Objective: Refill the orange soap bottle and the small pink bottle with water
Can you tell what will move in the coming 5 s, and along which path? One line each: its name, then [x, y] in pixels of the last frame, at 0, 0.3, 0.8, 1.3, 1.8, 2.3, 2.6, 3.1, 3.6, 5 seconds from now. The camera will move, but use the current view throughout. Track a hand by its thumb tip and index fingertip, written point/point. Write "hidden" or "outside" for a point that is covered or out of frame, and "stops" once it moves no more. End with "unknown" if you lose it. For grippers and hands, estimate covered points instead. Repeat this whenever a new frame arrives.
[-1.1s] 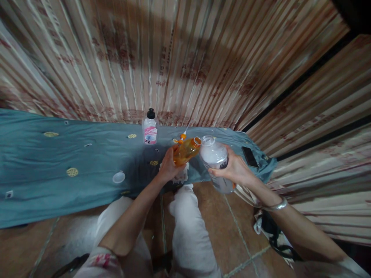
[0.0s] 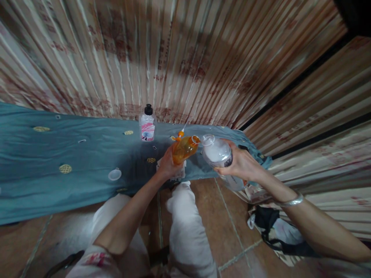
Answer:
large clear plastic water bottle: [223, 161] [224, 162] [226, 161] [226, 162] [226, 160] [228, 158] [229, 158] stops

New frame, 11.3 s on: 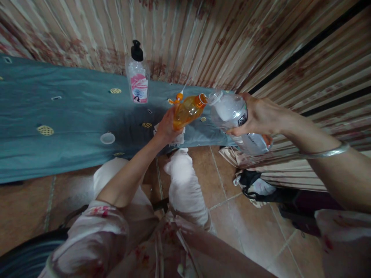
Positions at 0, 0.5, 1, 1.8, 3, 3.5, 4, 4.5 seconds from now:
left hand: [186, 125]/[181, 106] [183, 125]/[180, 105] [180, 127]/[181, 108] stops

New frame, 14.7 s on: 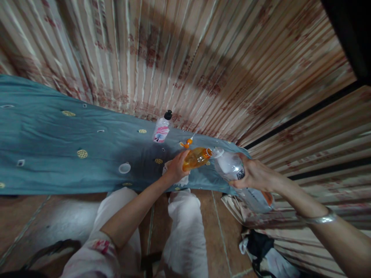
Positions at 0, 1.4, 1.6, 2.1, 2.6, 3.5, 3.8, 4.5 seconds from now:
orange translucent soap bottle: [196, 158] [197, 158] [197, 158] [197, 158] [196, 158] [197, 158] [194, 158] [186, 154]
left hand: [188, 170]/[191, 151] [190, 169]/[190, 151] [191, 168]/[190, 152] [190, 168]/[190, 151] [190, 168]/[190, 152] [190, 168]/[191, 151] [189, 167]/[190, 152] [186, 165]/[184, 150]
right hand: [231, 182]/[231, 167] [231, 182]/[231, 165] [230, 182]/[231, 165] [231, 182]/[231, 163] [231, 182]/[231, 163] [230, 181]/[230, 162] [229, 181]/[229, 164] [228, 179]/[228, 160]

